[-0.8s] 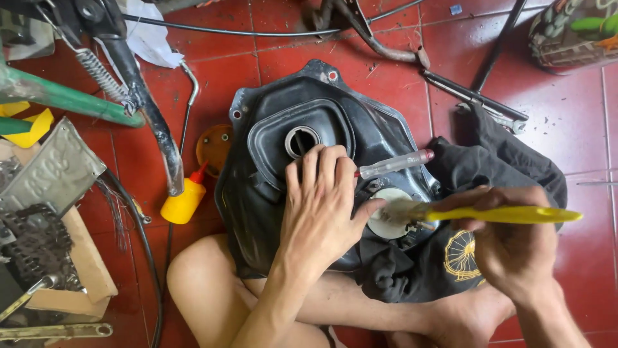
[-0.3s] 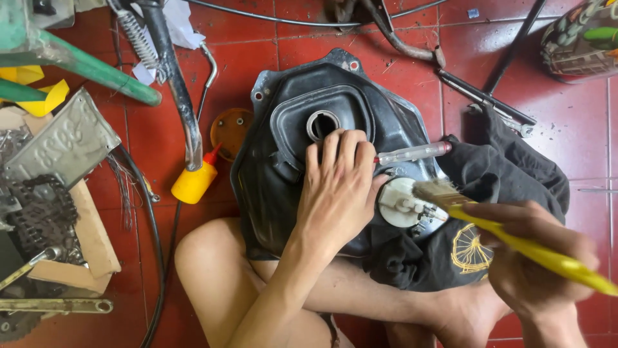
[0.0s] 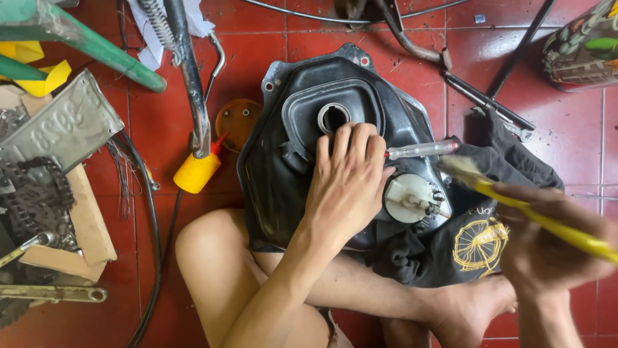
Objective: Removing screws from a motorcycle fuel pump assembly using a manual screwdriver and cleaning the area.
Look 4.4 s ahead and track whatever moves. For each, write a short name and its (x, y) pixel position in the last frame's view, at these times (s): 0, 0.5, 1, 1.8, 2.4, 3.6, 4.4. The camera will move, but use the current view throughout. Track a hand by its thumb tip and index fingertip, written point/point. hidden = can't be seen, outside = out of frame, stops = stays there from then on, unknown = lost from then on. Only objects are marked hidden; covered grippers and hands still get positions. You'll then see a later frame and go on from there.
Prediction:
yellow-handled paintbrush: (529, 210) (502, 233) (501, 246) (515, 276) (516, 194) (524, 190) (509, 219)
left hand: (389, 168)/(376, 154) (400, 175)/(375, 153) (402, 180)/(376, 151) (400, 179)/(376, 147) (402, 179)/(377, 150) (390, 167)/(376, 149) (404, 181)/(377, 148)
right hand: (519, 200)/(508, 203) (508, 223)/(512, 229) (476, 238)/(494, 235) (482, 257)/(490, 252) (503, 190)/(515, 190) (505, 186)/(522, 189) (502, 212)/(520, 209)

